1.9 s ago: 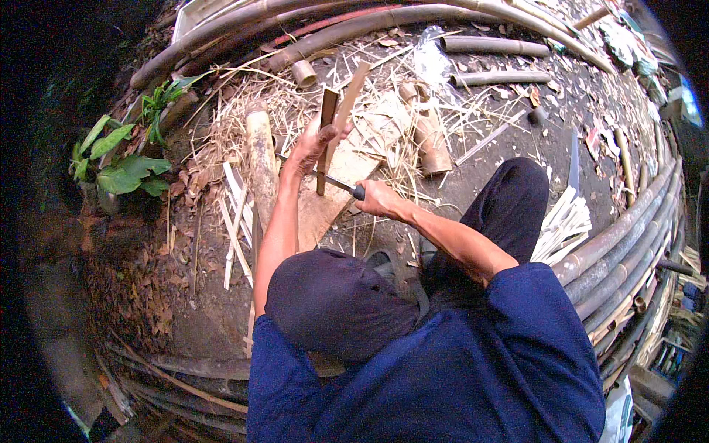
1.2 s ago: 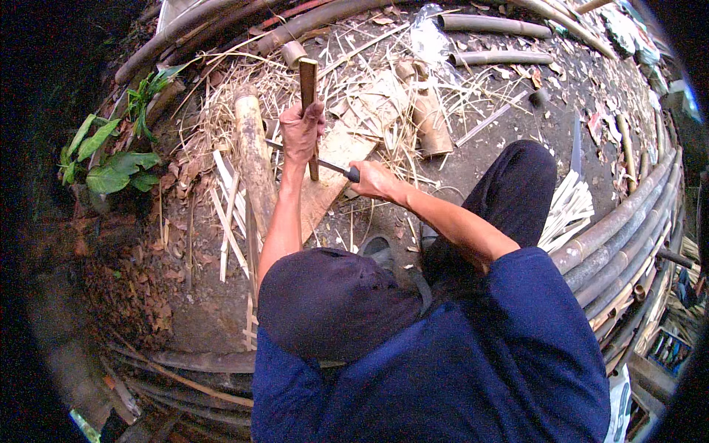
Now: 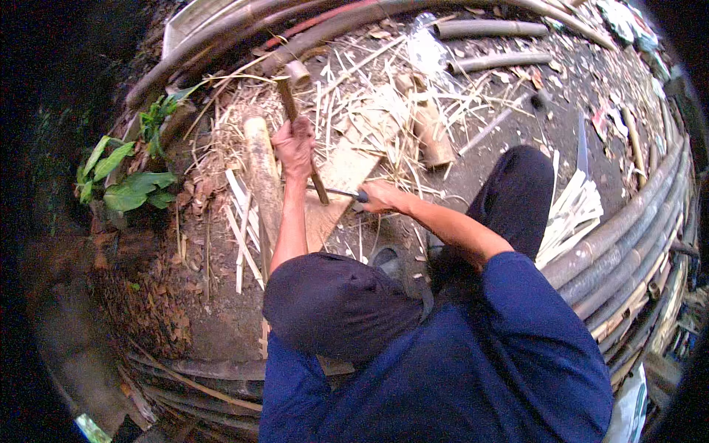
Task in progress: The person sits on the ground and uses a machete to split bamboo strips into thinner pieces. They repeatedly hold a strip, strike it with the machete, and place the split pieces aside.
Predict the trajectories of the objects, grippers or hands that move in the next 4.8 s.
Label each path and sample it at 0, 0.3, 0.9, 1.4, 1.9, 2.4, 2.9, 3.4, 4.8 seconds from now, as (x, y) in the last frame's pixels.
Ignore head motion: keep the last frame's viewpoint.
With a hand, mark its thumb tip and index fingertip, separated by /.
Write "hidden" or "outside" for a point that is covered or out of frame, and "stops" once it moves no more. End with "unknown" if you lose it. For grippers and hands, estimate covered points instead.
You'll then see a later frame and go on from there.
machete with black handle: (336, 192) (356, 212) (356, 212) (356, 212) (356, 212) (356, 212) (356, 212) (356, 212) (346, 201)
long brown bamboo strip: (301, 138) (241, 149) (437, 108) (452, 137) (451, 140) (464, 131) hidden hidden hidden
flat bamboo strip, brown with a pale inner side: hidden hidden hidden hidden hidden hidden hidden (269, 251) (261, 196)
left hand: (296, 118)/(304, 129) (179, 137)/(205, 128) (360, 130)/(343, 114) (399, 148)/(384, 144) (394, 151)/(376, 152) (379, 124)/(376, 104) (269, 240)/(267, 231) (275, 265)/(264, 265) (181, 207)/(194, 194)
right hand: (366, 205)/(360, 191) (336, 169)/(341, 137) (524, 116)/(537, 113) (528, 143)/(537, 140) (521, 155)/(529, 153) (524, 161)/(531, 158) (555, 222)/(567, 219) (439, 135)/(435, 127) (350, 218)/(360, 207)

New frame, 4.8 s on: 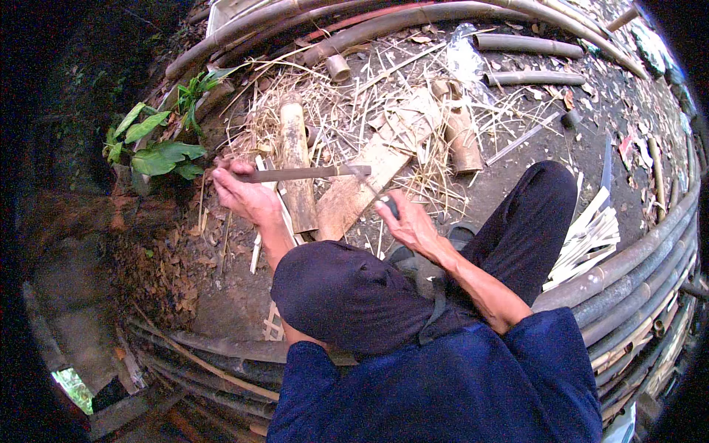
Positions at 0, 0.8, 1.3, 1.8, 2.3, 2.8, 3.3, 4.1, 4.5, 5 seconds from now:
machete with black handle: (374, 192) (321, 189) (377, 177) (312, 186) (374, 176) (361, 156) (383, 120) (427, 62) (379, 138) (290, 188)
flat bamboo strip, brown with a pale inner side: (294, 174) (319, 180) (310, 169) (311, 172) (315, 167) (288, 167) (328, 168) (265, 197) (300, 168) (315, 177)
left hand: (213, 172)/(228, 162) (225, 177)/(240, 172) (232, 162)/(239, 147) (229, 176)/(249, 176) (228, 173)/(250, 174) (308, 160)/(297, 155) (324, 232)/(316, 219) (278, 214)/(282, 202) (300, 158)/(297, 150) (239, 172)/(244, 169)
right hand: (376, 208)/(387, 199) (363, 203)/(370, 202) (389, 195)/(394, 195) (343, 202)/(347, 197) (374, 188)/(378, 189) (382, 188)/(387, 178) (384, 136)/(388, 122) (427, 101)/(437, 100) (405, 182)/(415, 166) (332, 218)/(336, 209)

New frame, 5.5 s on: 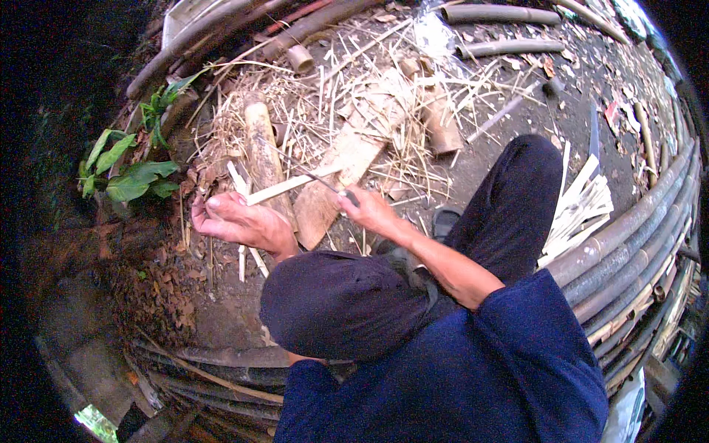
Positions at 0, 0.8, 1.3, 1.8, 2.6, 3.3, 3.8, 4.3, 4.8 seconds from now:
machete with black handle: (323, 183) (336, 178) (345, 173) (299, 190) (259, 196) (331, 176) (334, 173) (334, 175) (348, 159)
flat bamboo strip, brown with a pale inner side: (288, 185) (289, 189) (290, 186) (292, 194) (279, 184) (287, 180) (291, 179) (290, 186) (270, 158)
left hand: (208, 200)/(201, 198) (213, 207)/(200, 203) (210, 208)/(198, 204) (206, 228)/(204, 219) (193, 203)/(208, 197) (200, 203)/(212, 198) (201, 212)/(218, 206) (203, 218)/(216, 208) (261, 152)/(239, 152)
right hand: (328, 212)/(333, 201) (359, 199)/(367, 195) (360, 190)/(364, 186) (337, 209)/(344, 201) (309, 218)/(315, 210) (337, 187)/(342, 185) (344, 190)/(346, 185) (355, 191)/(358, 189) (371, 181)/(375, 192)

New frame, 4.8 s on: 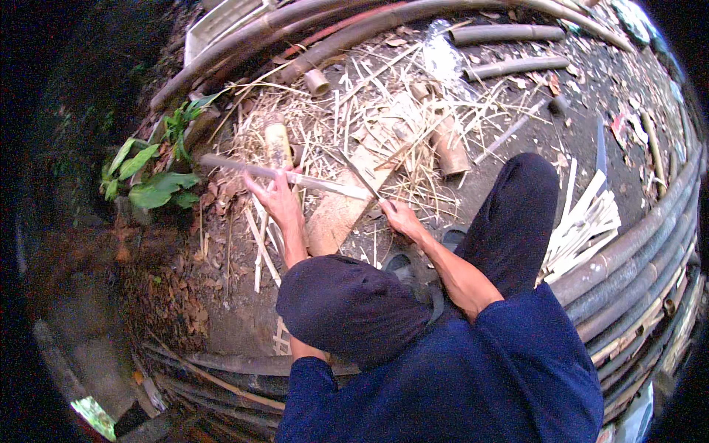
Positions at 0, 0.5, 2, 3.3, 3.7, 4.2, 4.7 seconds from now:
machete with black handle: (362, 179) (364, 182) (365, 185) (355, 201) (346, 185) (365, 195) (287, 222)
flat bamboo strip, brown with a pale inner side: (288, 177) (295, 196) (293, 193) (301, 207) (302, 207) (286, 208) (303, 212)
left hand: (279, 171)/(258, 170) (285, 188)/(270, 178) (221, 206)/(241, 201) (209, 242)/(237, 239) (207, 248)/(234, 245) (205, 236)/(224, 224) (221, 239)/(248, 235)
right hand: (383, 200)/(387, 211) (378, 201)/(387, 211) (365, 202)/(369, 201) (364, 215)/(369, 214) (364, 211)/(370, 210) (376, 209)/(384, 209) (322, 247)/(327, 236)

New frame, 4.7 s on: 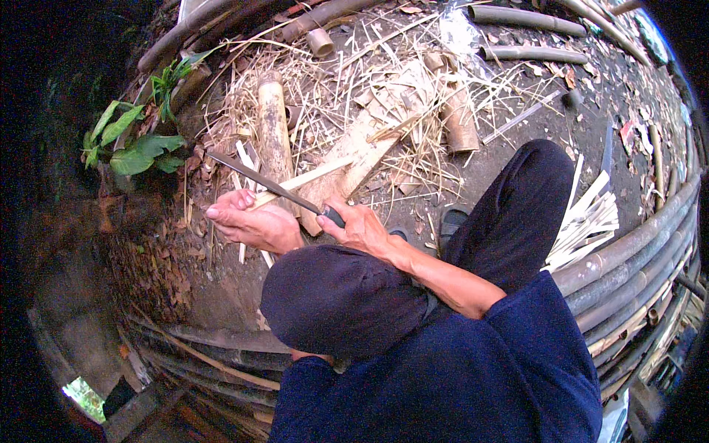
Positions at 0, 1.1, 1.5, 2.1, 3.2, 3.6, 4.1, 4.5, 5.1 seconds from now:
machete with black handle: (279, 190) (354, 166) (335, 164) (353, 174) (351, 101) (313, 121) (317, 126) (312, 125) (295, 115)
flat bamboo strip, brown with a pale inner side: (299, 181) (289, 186) (301, 180) (300, 186) (296, 146) (322, 134) (321, 134) (325, 130) (318, 132)
left hand: (204, 211)/(235, 205) (208, 204)/(233, 187) (203, 221)/(232, 217) (209, 232)/(240, 219) (272, 128)/(281, 109) (307, 133)/(333, 134) (308, 138)/(336, 136) (307, 134)/(336, 135) (304, 128)/(331, 129)
right hand: (317, 221)/(323, 208) (368, 184)/(377, 182) (349, 196)/(355, 188) (377, 195)/(385, 191) (399, 168)/(393, 140) (378, 186)/(366, 154) (373, 190)/(361, 170) (368, 191)/(360, 155) (360, 196)/(350, 151)

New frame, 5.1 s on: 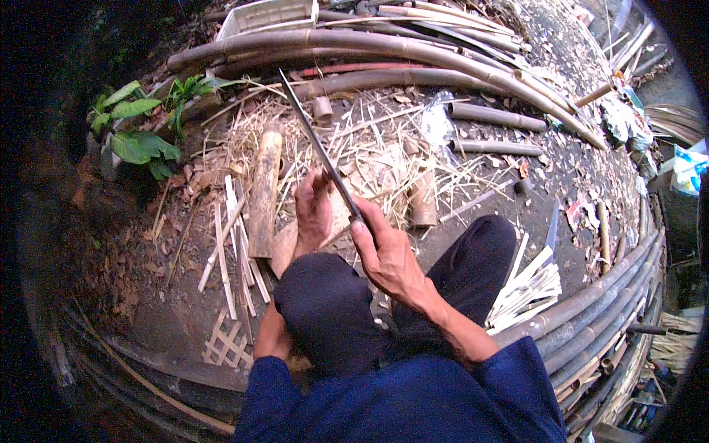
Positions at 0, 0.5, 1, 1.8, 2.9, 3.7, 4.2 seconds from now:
machete with black handle: (325, 158) (336, 155) (336, 147) (355, 168) (378, 133) (350, 161) (349, 181)
flat bamboo strip, brown with a pale inner side: (326, 179) (338, 176) (332, 181) (356, 186) (372, 141) (369, 134) (376, 148)
left hand: (319, 172)/(333, 180) (343, 188)/(338, 175) (318, 215)/(307, 197) (361, 155)/(352, 126) (389, 113)/(381, 110) (377, 110)/(366, 107) (387, 120)/(370, 116)
right hand: (357, 228)/(355, 195) (364, 224)/(363, 200) (366, 211)/(363, 186) (369, 194)/(364, 185) (391, 173)/(393, 162) (370, 193)/(372, 182) (358, 203)/(360, 197)

